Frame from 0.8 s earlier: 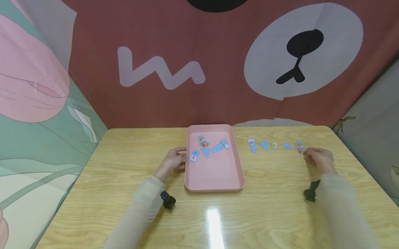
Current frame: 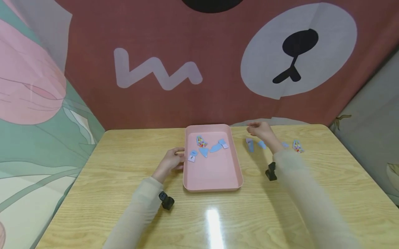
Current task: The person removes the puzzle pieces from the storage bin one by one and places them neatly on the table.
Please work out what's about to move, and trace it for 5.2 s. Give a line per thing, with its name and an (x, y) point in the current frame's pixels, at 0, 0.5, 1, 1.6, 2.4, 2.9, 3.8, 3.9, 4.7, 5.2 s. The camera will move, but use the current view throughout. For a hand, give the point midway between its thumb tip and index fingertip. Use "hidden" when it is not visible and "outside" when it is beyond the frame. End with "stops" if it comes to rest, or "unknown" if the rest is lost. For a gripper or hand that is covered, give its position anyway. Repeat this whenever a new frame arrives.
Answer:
blue and lilac puzzle piece: (223, 143) (223, 143) (223, 143) (221, 144) (221, 144) (222, 144) (224, 141) (225, 140) (247, 144) (251, 147)
right hand: (249, 126) (225, 136) (222, 140) (223, 143) (222, 144) (224, 145) (228, 138) (230, 137) (251, 143) (256, 149)

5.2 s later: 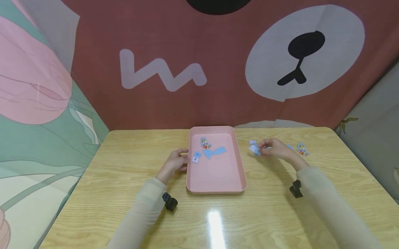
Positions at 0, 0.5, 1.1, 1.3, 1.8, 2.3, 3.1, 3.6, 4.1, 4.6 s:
blue and lilac puzzle piece: (255, 149) (259, 155) (261, 159) stops
right hand: (260, 151) (264, 157) (264, 157) (263, 158) (262, 160) (262, 157) (232, 144) (224, 149) (224, 150) (221, 153)

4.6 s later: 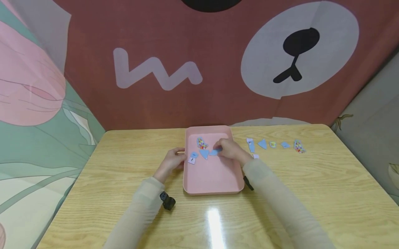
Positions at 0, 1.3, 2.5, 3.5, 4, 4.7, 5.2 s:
long blue puzzle piece: (214, 152) (220, 146) (255, 148) (267, 156) stops
right hand: (217, 152) (222, 144) (260, 145) (271, 153) (271, 155) (272, 155) (268, 149)

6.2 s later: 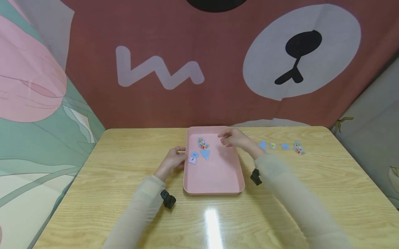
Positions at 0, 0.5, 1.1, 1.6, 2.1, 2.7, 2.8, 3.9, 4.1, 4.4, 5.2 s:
triangular blue puzzle piece: (205, 154) (205, 154) (205, 154) (205, 154) (205, 154) (204, 152) (204, 153) (219, 143) (226, 141) (238, 140) (266, 147)
right hand: (222, 139) (209, 140) (203, 145) (206, 152) (205, 153) (206, 154) (206, 153) (221, 138) (228, 136) (242, 137) (270, 144)

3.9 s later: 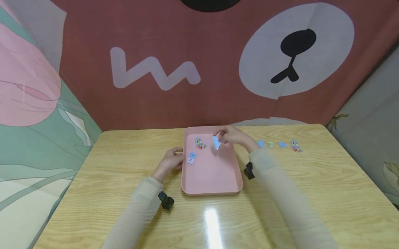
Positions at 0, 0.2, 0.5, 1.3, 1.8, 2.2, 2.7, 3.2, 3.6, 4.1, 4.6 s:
triangular blue puzzle piece: (216, 142) (223, 140) (235, 140) (264, 146) (274, 150) (276, 154) stops
right hand: (218, 138) (225, 136) (239, 136) (267, 143) (278, 149) (279, 152) (280, 153) (280, 152) (278, 148) (254, 138) (228, 132)

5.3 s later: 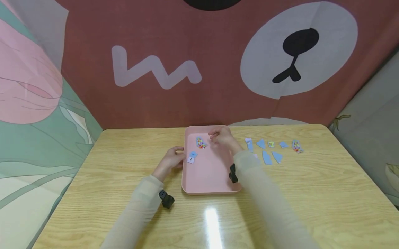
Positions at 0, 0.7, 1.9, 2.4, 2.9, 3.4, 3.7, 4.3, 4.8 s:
balloon-patterned puzzle piece: (201, 143) (201, 142) (203, 142) (207, 138) (212, 128) (225, 129) (233, 131) (250, 136) (269, 139)
right hand: (211, 137) (207, 143) (207, 144) (210, 141) (215, 133) (229, 129) (237, 128) (253, 131) (272, 135)

